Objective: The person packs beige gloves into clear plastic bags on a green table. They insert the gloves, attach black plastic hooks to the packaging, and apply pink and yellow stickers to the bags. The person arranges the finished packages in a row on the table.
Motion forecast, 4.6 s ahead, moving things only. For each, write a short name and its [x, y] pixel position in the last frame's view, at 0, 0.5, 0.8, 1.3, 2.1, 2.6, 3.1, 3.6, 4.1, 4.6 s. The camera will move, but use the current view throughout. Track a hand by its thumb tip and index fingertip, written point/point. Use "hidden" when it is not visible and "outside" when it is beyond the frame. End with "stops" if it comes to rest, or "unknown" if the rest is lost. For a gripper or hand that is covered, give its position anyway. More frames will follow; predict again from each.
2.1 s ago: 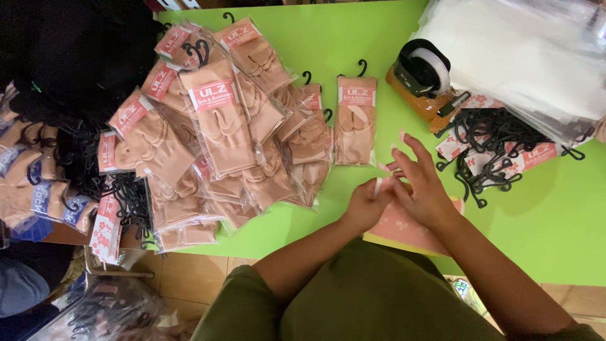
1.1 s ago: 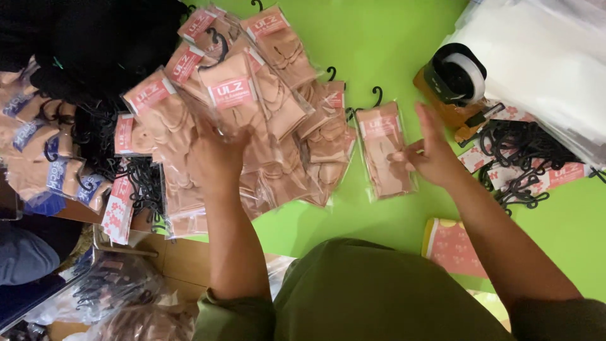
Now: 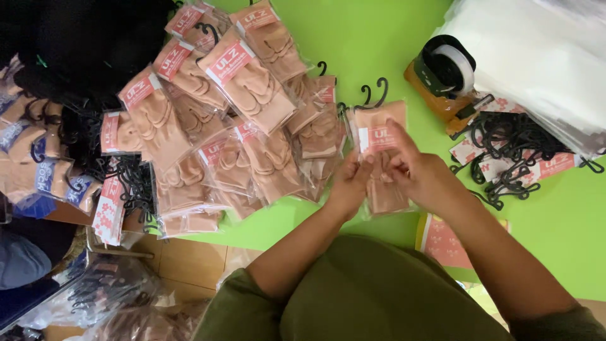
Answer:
bagged beige gloves with pink label: [384, 157] [414, 151] [428, 144] stops
bagged beige gloves with pink label: [247, 81] [247, 81] [257, 91] [320, 122] [386, 141] [409, 127] [409, 127] [409, 127] [409, 127] hidden
bagged beige gloves with pink label: [270, 42] [270, 42] [270, 42] [270, 42] [270, 42] [311, 21] [393, 127] [396, 135] [393, 129] [393, 129]
pink and yellow sticker sheet: [454, 242] [454, 242] [454, 242] [454, 242] [454, 242] [454, 242] [454, 242] [454, 242] [458, 238] [423, 197]
left hand: [371, 153]/[377, 147] [270, 106]/[233, 92] [258, 114]/[232, 97] [313, 146]/[309, 131] [368, 144]/[356, 118] [333, 59]/[326, 45] [394, 169]/[397, 165] [386, 189]/[395, 179] [416, 240]/[413, 230] [386, 186]/[378, 162]
right hand: [391, 176]/[390, 120] [387, 154]/[390, 114] [362, 151]/[357, 146] [377, 159]/[369, 146] [391, 160]/[423, 104] [405, 186]/[395, 152] [458, 143]/[483, 105] [396, 155]/[381, 119] [465, 214]/[457, 211] [438, 170]/[430, 161]

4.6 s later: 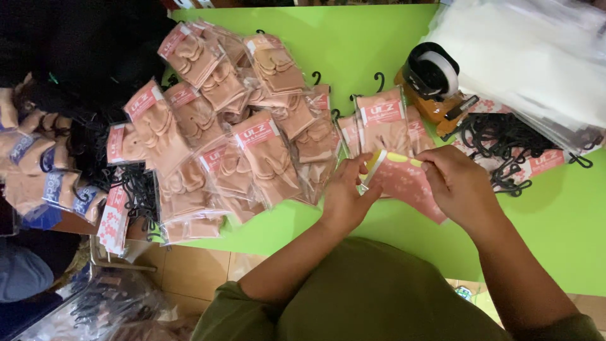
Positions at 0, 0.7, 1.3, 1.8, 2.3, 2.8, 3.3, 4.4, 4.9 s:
pink and yellow sticker sheet: [405, 184] [384, 200] [378, 208] [393, 220] [416, 238] [427, 238] stops
bagged beige gloves with pink label: [276, 65] [276, 65] [276, 65] [276, 65] [276, 65] [264, 65] [341, 121] [364, 148] [352, 160]
bagged beige gloves with pink label: [267, 158] [267, 158] [267, 158] [267, 158] [267, 158] [269, 159] [291, 179] [419, 148] [415, 150]
left hand: [379, 184]/[370, 161] [375, 200]/[365, 163] [355, 177]/[352, 181] [380, 186]/[378, 186] [400, 201]/[402, 186] [268, 168]/[238, 163] [272, 181]/[265, 167] [367, 160]/[344, 157] [354, 155]/[348, 139]
right hand: [427, 166]/[419, 158] [393, 203]/[396, 179] [417, 182]/[411, 174] [398, 186]/[390, 164] [389, 178]/[378, 155] [285, 121]/[269, 68] [366, 157]/[349, 150] [436, 161]/[453, 111] [383, 177]/[386, 118]

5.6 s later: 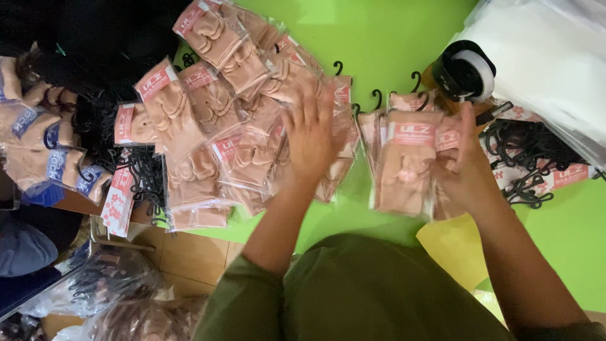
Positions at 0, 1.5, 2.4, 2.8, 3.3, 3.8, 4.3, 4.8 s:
pink and yellow sticker sheet: [456, 248] [456, 248] [456, 248] [456, 248] [456, 248] [456, 248] [456, 248] [472, 253]
bagged beige gloves with pink label: hidden [375, 165] [422, 156] [435, 178] [433, 167] [453, 148] [494, 157] [494, 157]
bagged beige gloves with pink label: hidden [320, 142] [381, 106] [387, 139] [373, 141] [365, 150] [395, 153] [432, 135]
left hand: [344, 129]/[332, 93] [373, 183]/[377, 198] [365, 189]/[354, 165] [366, 165]/[353, 150] [383, 168]/[389, 166] [368, 182]/[369, 161] [397, 193]/[402, 169] [421, 153]/[402, 105]
right hand: [424, 166]/[463, 103] [391, 187]/[385, 134] [436, 167]/[498, 115] [451, 184]/[497, 123] [448, 192]/[499, 142] [470, 159]/[492, 124] [410, 179]/[410, 126] [496, 229]/[511, 223]

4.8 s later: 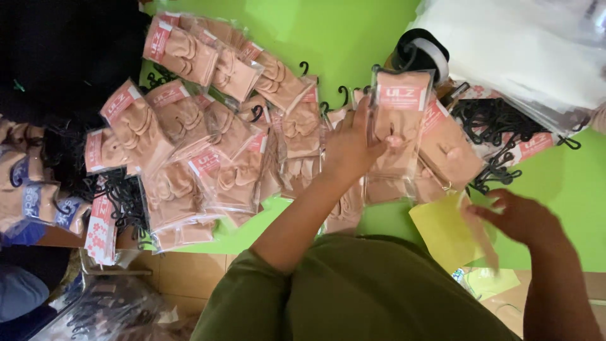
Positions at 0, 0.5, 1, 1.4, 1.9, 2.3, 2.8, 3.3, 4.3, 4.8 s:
pink and yellow sticker sheet: [453, 232] [500, 230] [444, 187] [434, 225] [412, 219] [407, 232] [443, 255] [469, 248] stops
bagged beige gloves with pink label: [398, 123] [410, 127] stops
bagged beige gloves with pink label: [275, 80] [275, 80] [275, 80] [275, 80] [275, 80] [275, 80] [275, 80] [282, 76] [442, 164] [442, 164]
bagged beige gloves with pink label: [301, 121] [301, 121] [301, 121] [301, 121] [301, 121] [301, 121] [301, 121] [301, 121] [302, 114] [291, 104]
left hand: [390, 142]/[365, 98] [436, 214]/[440, 224] [413, 194]/[426, 189] [410, 200]/[411, 180] [366, 178]/[358, 190] [374, 182]/[372, 187] [409, 185]/[410, 186] [306, 107]/[278, 99] [328, 135]/[313, 120] [305, 125]/[284, 100]
right hand: [472, 205]/[487, 197] [554, 229]/[535, 207] [448, 207]/[458, 150] [419, 205]/[425, 183] [445, 174]/[443, 167] [418, 183]/[416, 161] [407, 180]/[399, 168] [413, 183]/[414, 165] [431, 149]/[460, 90] [432, 159]/[456, 99]

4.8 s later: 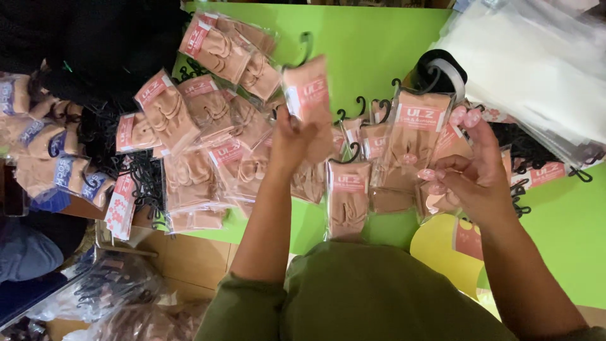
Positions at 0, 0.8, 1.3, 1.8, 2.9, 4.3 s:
bagged beige gloves with pink label: [348, 199] [348, 199] [348, 199] [348, 199] [332, 200] [412, 155]
bagged beige gloves with pink label: [445, 175] [445, 175] [493, 167] [413, 156] [424, 149] hidden
bagged beige gloves with pink label: [311, 108] [393, 149] [380, 152] [368, 146] [368, 146] hidden
bagged beige gloves with pink label: hidden [322, 158] [322, 158] [322, 158] [322, 158] [301, 151]
left hand: [321, 129]/[304, 104] [387, 140]/[381, 124] [405, 160]/[411, 139] [386, 160]/[387, 137] [331, 201]/[316, 182] [308, 158]/[301, 155]
right hand: [439, 174]/[467, 119] [451, 164]/[473, 109] [483, 169]/[477, 166] [423, 178]/[444, 111] [361, 171]/[361, 156] [417, 162]/[419, 131]

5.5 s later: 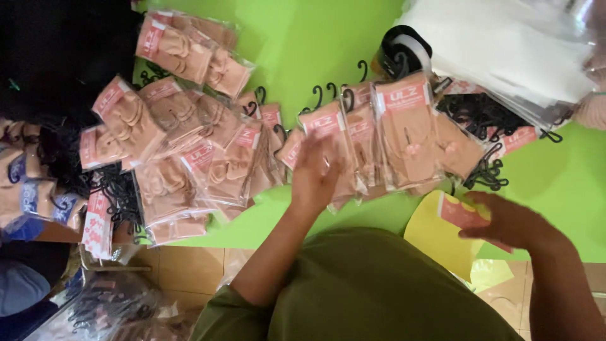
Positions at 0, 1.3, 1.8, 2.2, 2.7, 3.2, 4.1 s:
pink and yellow sticker sheet: [450, 230] [366, 211] [368, 202] [367, 202] [368, 204] [368, 206] [391, 206]
left hand: [337, 162]/[333, 145] [366, 177]/[369, 168] [337, 164]/[319, 182] [326, 164]/[331, 173] [328, 162]/[322, 180] [329, 160]/[329, 170] [380, 161]/[384, 168]
right hand: [459, 234]/[466, 192] [396, 189]/[384, 158] [398, 178]/[396, 131] [408, 166]/[404, 143] [410, 166]/[403, 149] [423, 168]/[417, 171] [393, 154]/[397, 127]

